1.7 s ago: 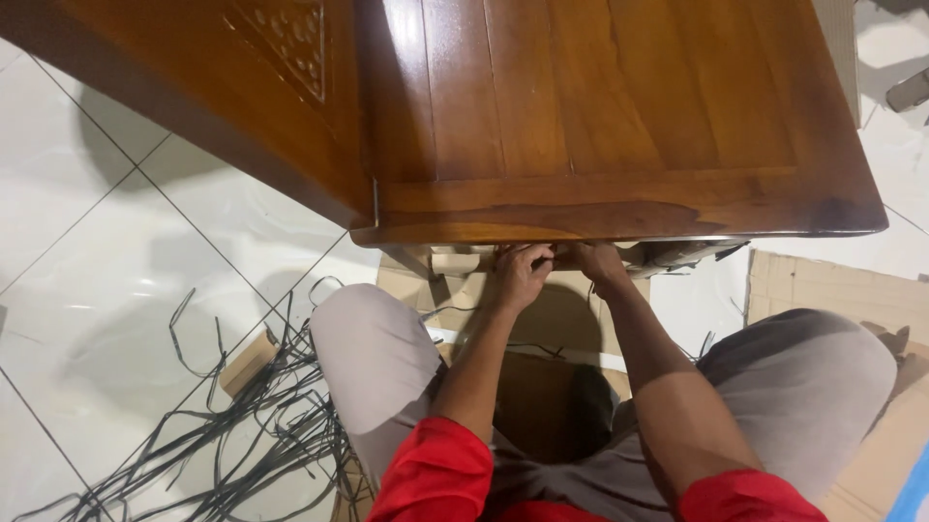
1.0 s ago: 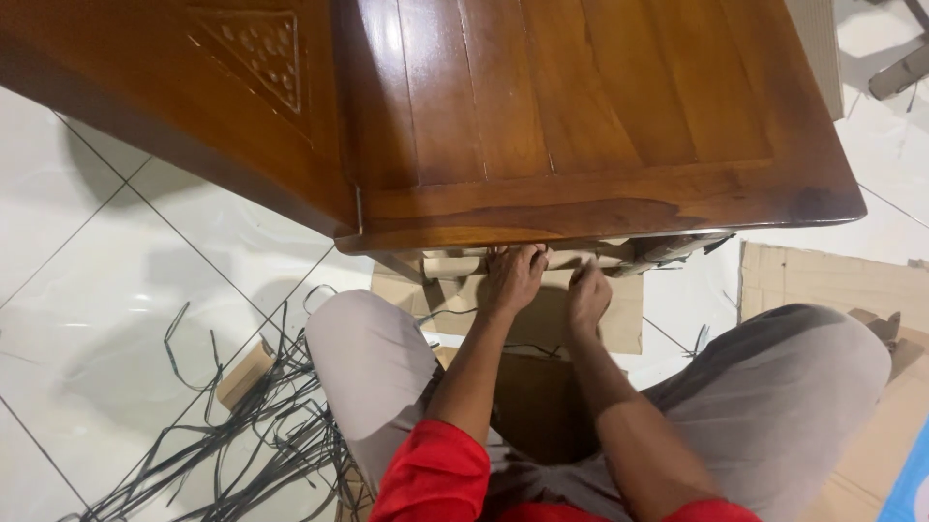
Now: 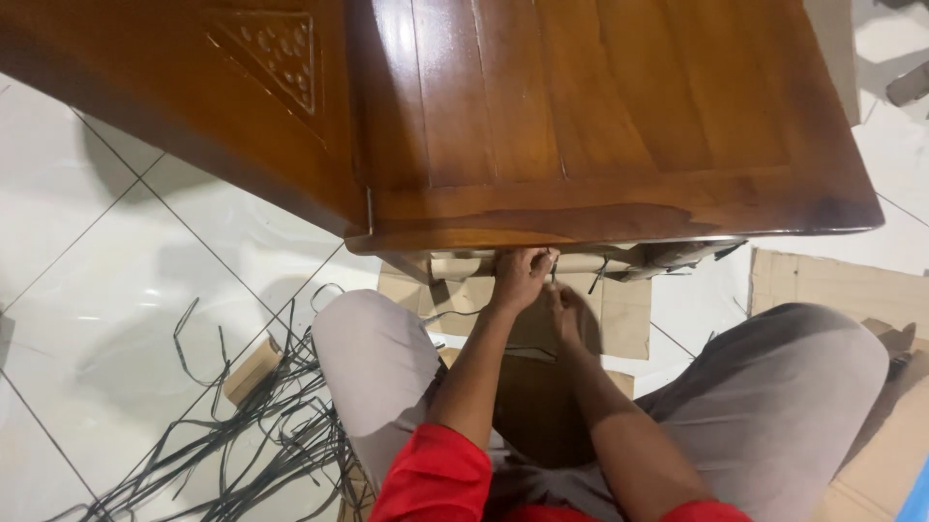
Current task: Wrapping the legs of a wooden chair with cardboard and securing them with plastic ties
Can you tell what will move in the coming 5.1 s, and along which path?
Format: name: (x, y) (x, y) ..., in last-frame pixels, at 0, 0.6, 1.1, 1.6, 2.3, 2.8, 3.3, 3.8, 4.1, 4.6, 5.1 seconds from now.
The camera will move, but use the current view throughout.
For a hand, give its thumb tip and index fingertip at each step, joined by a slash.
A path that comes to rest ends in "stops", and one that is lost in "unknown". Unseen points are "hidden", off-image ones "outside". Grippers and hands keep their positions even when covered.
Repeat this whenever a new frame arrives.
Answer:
black plastic tie: (555, 271) (548, 267) (552, 272) (550, 269) (553, 262) (556, 260) (550, 261) (551, 259) (554, 259) (551, 252) (547, 248)
left hand: (551, 258)/(551, 255) (546, 279)/(545, 276) (554, 288)/(551, 291) (547, 289)/(545, 290) (541, 285)/(544, 288) (553, 257)/(553, 259) (540, 249)/(542, 249) (541, 266)/(549, 250) (545, 274)/(549, 257) (537, 245)/(539, 245) (531, 233)/(530, 240)
right hand: (546, 282)/(548, 291) (560, 310)/(561, 303) (556, 309)/(557, 310) (569, 287)/(565, 295) (555, 262)/(555, 271) (551, 264)/(552, 267) (556, 262)/(557, 275) (549, 267)/(546, 277) (557, 264)/(552, 274) (553, 271)/(558, 272) (553, 274)/(549, 266)

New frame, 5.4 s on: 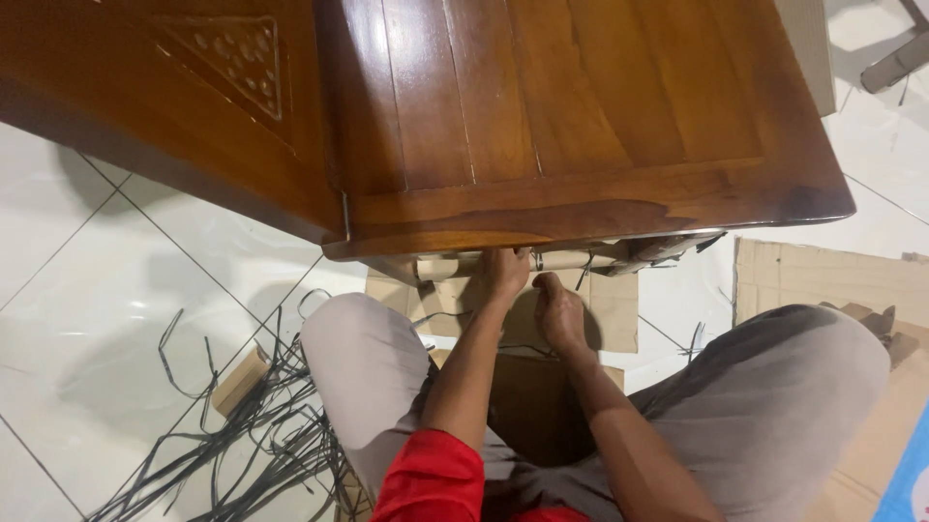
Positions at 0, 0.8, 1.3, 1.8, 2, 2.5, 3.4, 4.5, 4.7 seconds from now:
left hand: (520, 248)/(520, 256) (535, 256)/(535, 245) (535, 258)/(537, 253) (542, 256)/(539, 251) (539, 257)/(546, 253) (537, 262)/(540, 256) (538, 262)/(546, 259) (538, 264)/(536, 259) (538, 264)/(535, 259)
right hand: (544, 290)/(537, 283) (541, 288)/(533, 283) (557, 287)/(545, 265) (548, 272)/(547, 265) (546, 272)/(545, 264) (548, 264)/(539, 262) (545, 276)/(544, 272) (548, 258)/(555, 256) (548, 256)/(552, 256)

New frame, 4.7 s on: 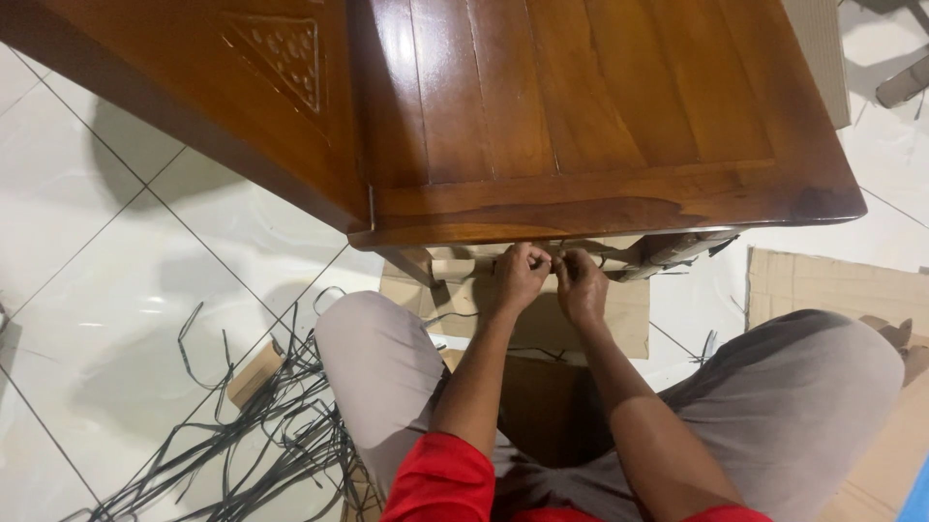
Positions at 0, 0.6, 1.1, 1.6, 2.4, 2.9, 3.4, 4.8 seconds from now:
right hand: (557, 258)/(561, 258) (555, 266)/(560, 262) (556, 267)/(561, 262) (558, 267)/(559, 265) (551, 269)/(551, 277) (552, 270)/(558, 277) (555, 272)/(557, 276) (542, 310)/(544, 304)

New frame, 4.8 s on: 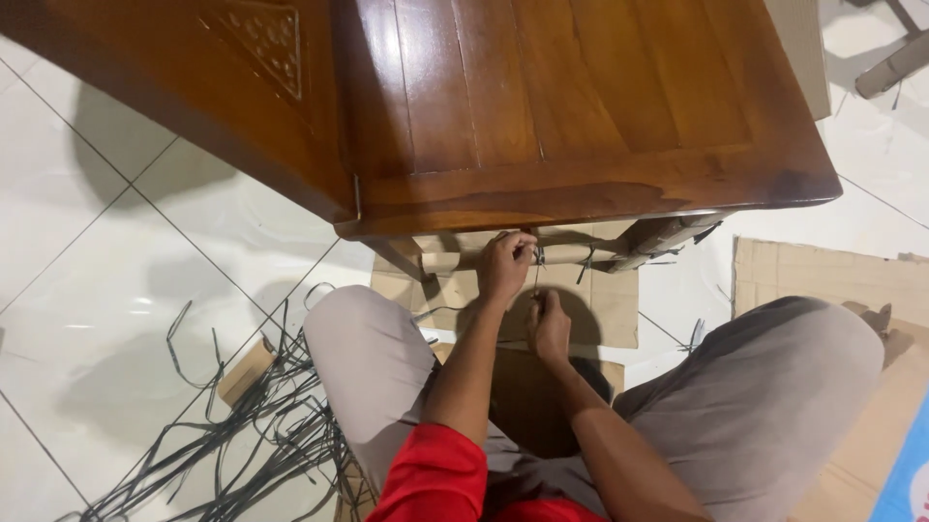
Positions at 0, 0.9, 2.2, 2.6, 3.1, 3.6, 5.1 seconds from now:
black plastic tie: (539, 261) (557, 273) stops
left hand: (530, 249)/(536, 243) (455, 307)/(454, 303) (368, 342)/(371, 335) (366, 334)/(361, 325) (341, 330)/(338, 333) (329, 329)/(332, 332) (291, 350)/(286, 349)
right hand: (536, 304)/(537, 298) (462, 340)/(461, 333) (436, 356)/(439, 356) (436, 361)/(443, 356) (430, 354)/(435, 351) (421, 347)/(426, 346) (456, 314)/(460, 317)

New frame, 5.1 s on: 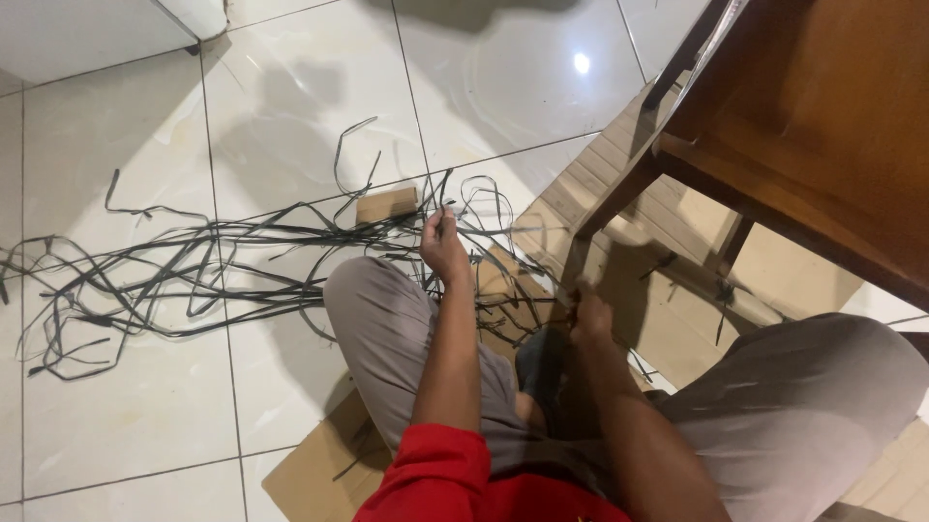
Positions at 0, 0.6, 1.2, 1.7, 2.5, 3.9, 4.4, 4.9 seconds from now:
black plastic tie: hidden hidden hidden hidden hidden (538, 285) (499, 288) (505, 283)
left hand: (448, 210)/(441, 208) (456, 228)/(411, 225) (518, 264)/(513, 248) (548, 318)/(541, 318) (530, 297)/(526, 272) (541, 276)/(536, 259) (461, 281)/(417, 268) (457, 255)/(451, 260)
right hand: (579, 277)/(573, 284) (534, 321)/(534, 323) (532, 316)/(536, 314) (578, 274)/(567, 283) (567, 287)/(559, 286) (540, 299)/(540, 311) (515, 303)/(518, 314) (512, 301)/(513, 312)

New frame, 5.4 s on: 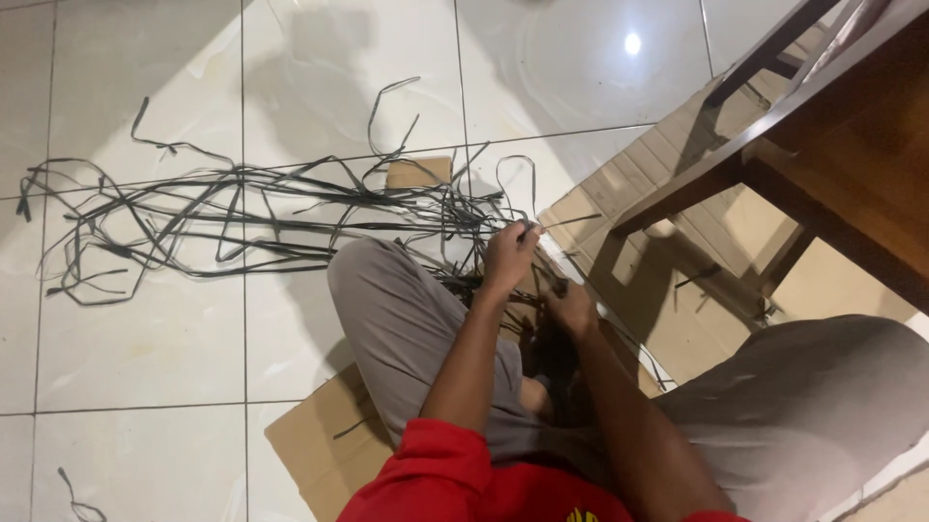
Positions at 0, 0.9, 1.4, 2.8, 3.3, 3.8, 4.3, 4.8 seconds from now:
varnished wooden chair: (851, 145) (851, 145) (851, 145) (851, 145) outside outside outside outside
black plastic tie: (549, 255) (644, 262) (617, 239) (762, 339) outside outside hidden hidden
flat brown cardboard sheet: (711, 241) (711, 241) (711, 241) (711, 241) (711, 241) (763, 304) (810, 293) (829, 287)
left hand: (540, 230)/(531, 246) (486, 224)/(484, 227) (497, 213)/(455, 196) (687, 155)/(696, 136) (668, 154)/(685, 134) (659, 154)/(670, 144) (737, 170)/(742, 160) (840, 244)/(851, 247)
right hand: (547, 291)/(559, 281) (691, 260)/(680, 257) (655, 250)/(636, 252) (781, 337)/(750, 333) outside outside unknown

